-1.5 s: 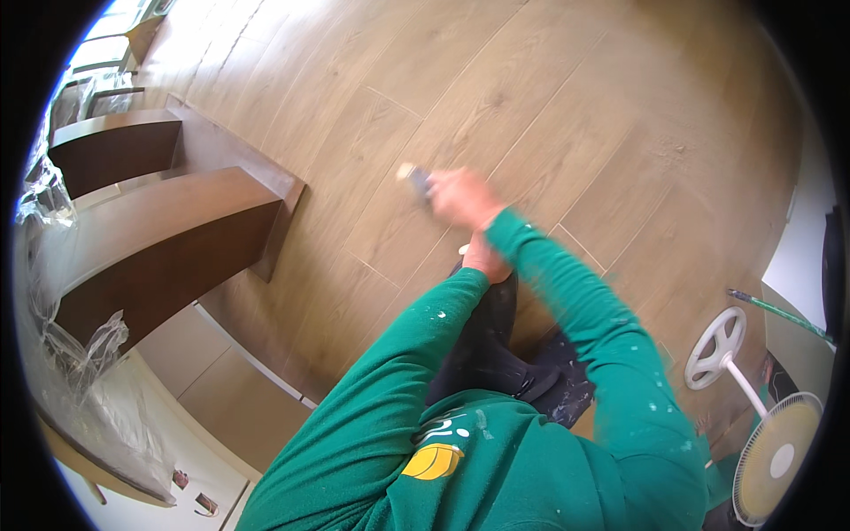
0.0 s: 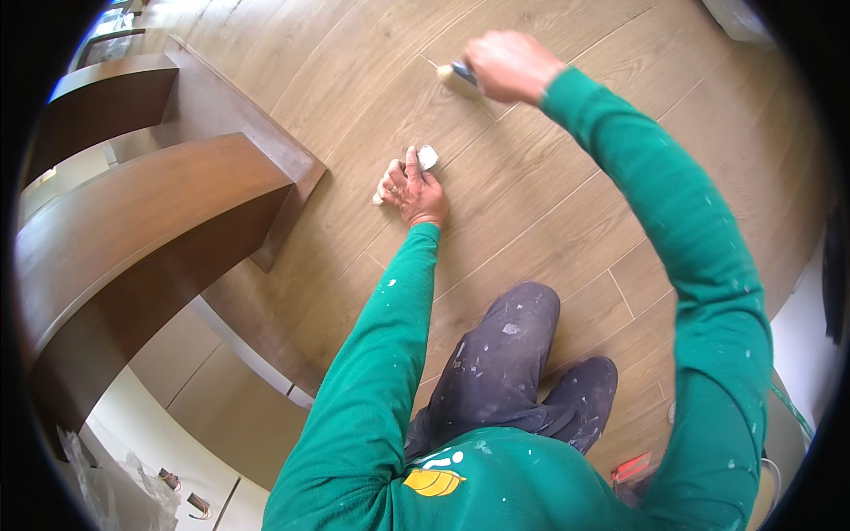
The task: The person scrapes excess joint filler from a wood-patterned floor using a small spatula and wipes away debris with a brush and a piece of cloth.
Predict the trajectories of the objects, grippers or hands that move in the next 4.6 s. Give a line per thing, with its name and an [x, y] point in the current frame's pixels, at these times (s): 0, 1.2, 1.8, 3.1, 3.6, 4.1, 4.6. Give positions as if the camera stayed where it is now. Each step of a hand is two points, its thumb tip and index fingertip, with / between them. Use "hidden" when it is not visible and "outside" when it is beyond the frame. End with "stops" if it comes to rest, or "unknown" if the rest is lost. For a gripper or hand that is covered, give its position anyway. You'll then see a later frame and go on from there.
blue-handled paintbrush: [461, 72] [579, 152] [585, 152] [574, 185] stops
small white-stained spatula: [409, 174] [412, 165] hidden [395, 169] [407, 182] [354, 141] [349, 137]
left hand: [428, 172]/[413, 148] [433, 160]/[414, 144] [417, 190]/[413, 182] [385, 153]/[397, 160] [406, 176]/[414, 171] [345, 185]/[320, 177] [348, 188]/[321, 180]
right hand: [488, 64]/[484, 65] [571, 190]/[584, 171] [550, 186]/[570, 169] [545, 191]/[564, 174] [416, 191]/[409, 159] [345, 156]/[335, 148] [335, 153]/[327, 145]

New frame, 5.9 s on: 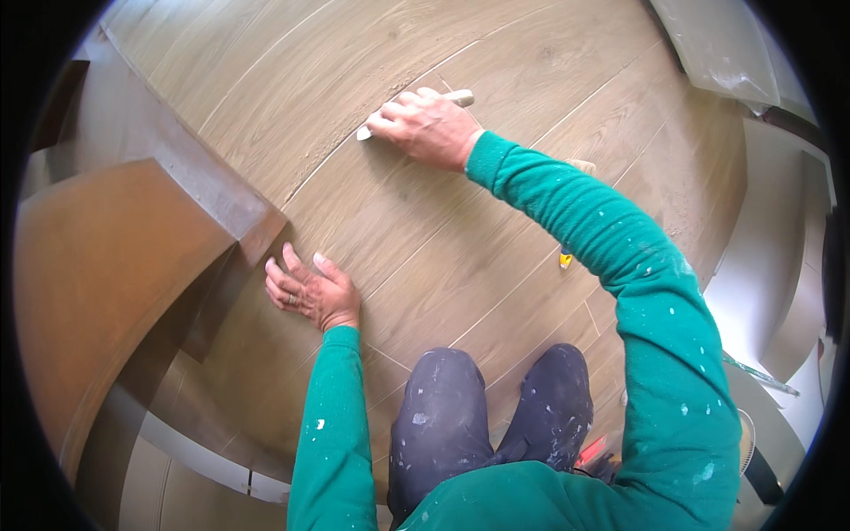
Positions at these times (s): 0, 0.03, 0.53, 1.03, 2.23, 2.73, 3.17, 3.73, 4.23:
small white-stained spatula: [417, 115] [417, 112] [523, 46] [570, 55] [583, 62] [645, 70] [648, 72] [629, 99] [648, 73]
left hand: [320, 257]/[285, 245] [320, 257]/[285, 246] [311, 269]/[278, 259] [310, 269]/[276, 262] outside outside outside stops
right hand: [398, 131]/[380, 122] [400, 125]/[383, 118] [506, 52]/[493, 46] [575, 36]/[574, 37] [597, 51]/[592, 53] [649, 56]/[650, 62] [649, 57]/[651, 64] [626, 80]/[625, 84] [652, 61]/[651, 66]

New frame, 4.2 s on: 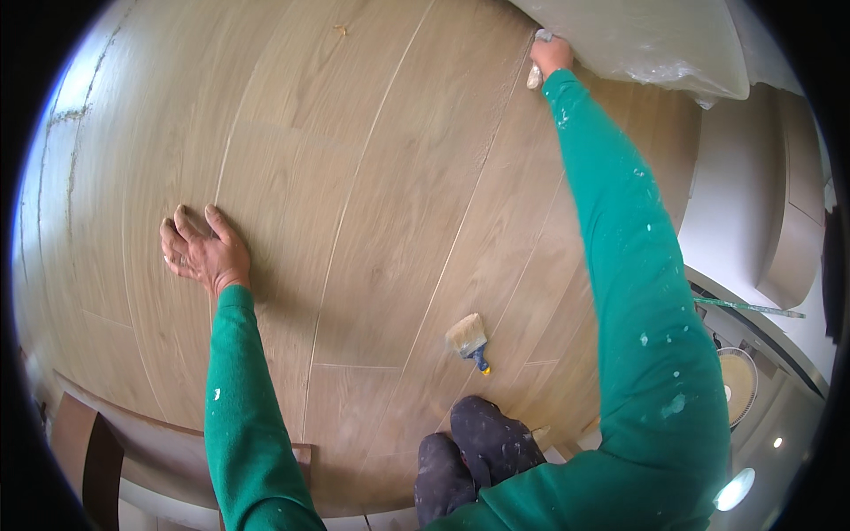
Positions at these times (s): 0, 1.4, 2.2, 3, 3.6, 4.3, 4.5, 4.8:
small white-stained spatula: [539, 58] [458, 11] [415, 127] [411, 126] [370, 258] [337, 348] [355, 315] [340, 325]
right hand: [540, 41]/[541, 44] outside [404, 98]/[414, 99] [397, 96]/[407, 96] [359, 226]/[366, 224] [328, 326]/[335, 327] [341, 293]/[348, 293] [332, 308]/[341, 307]

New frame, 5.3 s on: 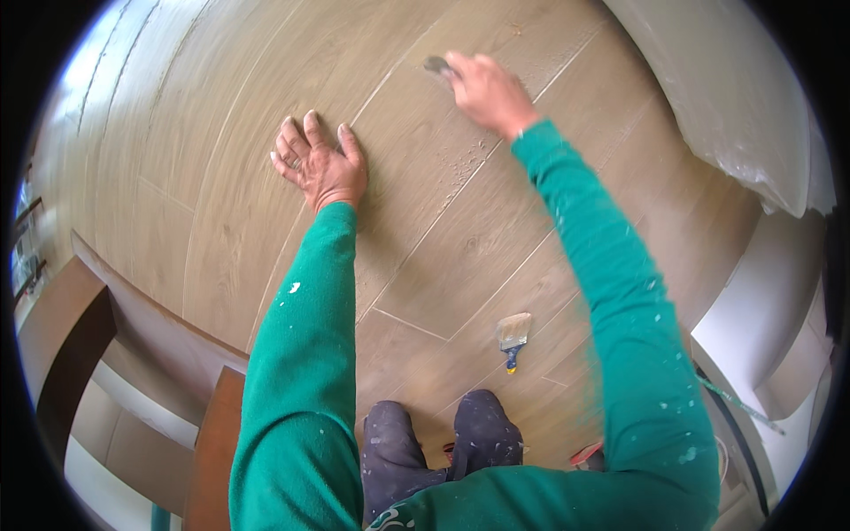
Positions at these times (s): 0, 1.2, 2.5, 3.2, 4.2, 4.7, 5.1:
small white-stained spatula: [458, 78] [505, 130] outside [488, 21] [406, 95] [360, 150] [382, 126]
left hand: [345, 127]/[309, 113] [343, 131]/[309, 115] [350, 138]/[315, 121] [348, 138]/[313, 121] [337, 128]/[311, 110] [271, 198]/[250, 180] [247, 309]/[230, 303]
right hand: [449, 76]/[449, 71] [512, 124]/[508, 123] outside [481, 1]/[487, 7] [400, 66]/[408, 76] [348, 127]/[361, 123] [371, 105]/[372, 115]

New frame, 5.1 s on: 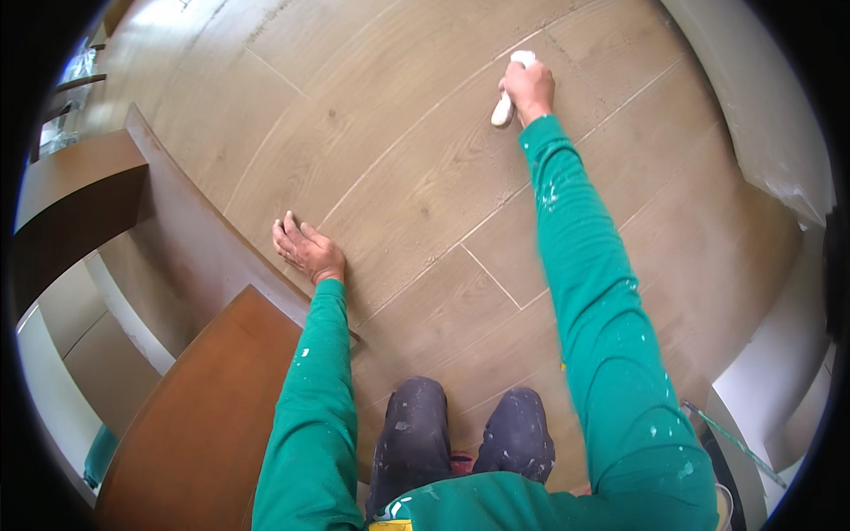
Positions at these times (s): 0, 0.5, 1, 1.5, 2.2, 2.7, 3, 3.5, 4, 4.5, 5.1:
small white-stained spatula: [511, 88] [479, 111] [526, 74] [411, 170] [380, 199] [443, 195] [354, 216] [309, 281] [321, 279] [347, 246] [422, 168]
left hand: [304, 229]/[287, 216] [310, 230]/[292, 217] [313, 228]/[293, 216] [315, 228]/[295, 216] [317, 226]/[295, 215] [317, 224]/[299, 210] [398, 228]/[385, 201] [408, 228]/[390, 203] [409, 231]/[392, 204] [406, 235]/[393, 207] [409, 235]/[402, 209]
right hand: [510, 65]/[503, 76] [478, 85]/[483, 94] [524, 54]/[530, 62] [418, 138]/[426, 144] [385, 166]/[396, 173] [428, 174]/[431, 170] [368, 221]/[356, 203] [311, 285]/[306, 275] [319, 283]/[309, 268] [341, 250]/[333, 238] [414, 174]/[408, 162]

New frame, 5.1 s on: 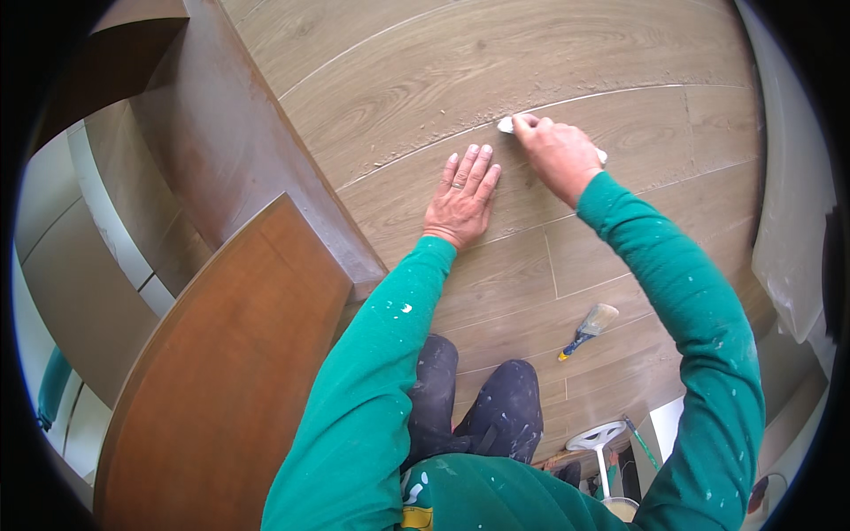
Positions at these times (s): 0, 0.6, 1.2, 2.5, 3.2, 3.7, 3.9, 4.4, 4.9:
blue-handled paintbrush: [587, 331] [587, 331] [587, 331] [587, 331] [587, 331] [587, 331] [587, 331] [617, 277] [649, 301]
small white-stained spatula: [547, 139] [411, 163] [386, 168] [593, 115] [545, 328] [551, 348] [553, 357] stops
left hand: [490, 192]/[495, 164] [494, 194]/[498, 163] [506, 200]/[505, 165] [486, 189]/[490, 162] [472, 168]/[475, 143] [644, 256]/[663, 231] [517, 312]/[510, 270] [466, 349]/[468, 335] [462, 352]/[464, 337]
right hand: [528, 138]/[526, 123] [418, 173]/[421, 159] [376, 173]/[386, 173] [570, 112]/[571, 111] [543, 332]/[557, 317] [595, 333]/[622, 310] [594, 344]/[608, 341] [591, 318]/[600, 317] [634, 341]/[639, 330]

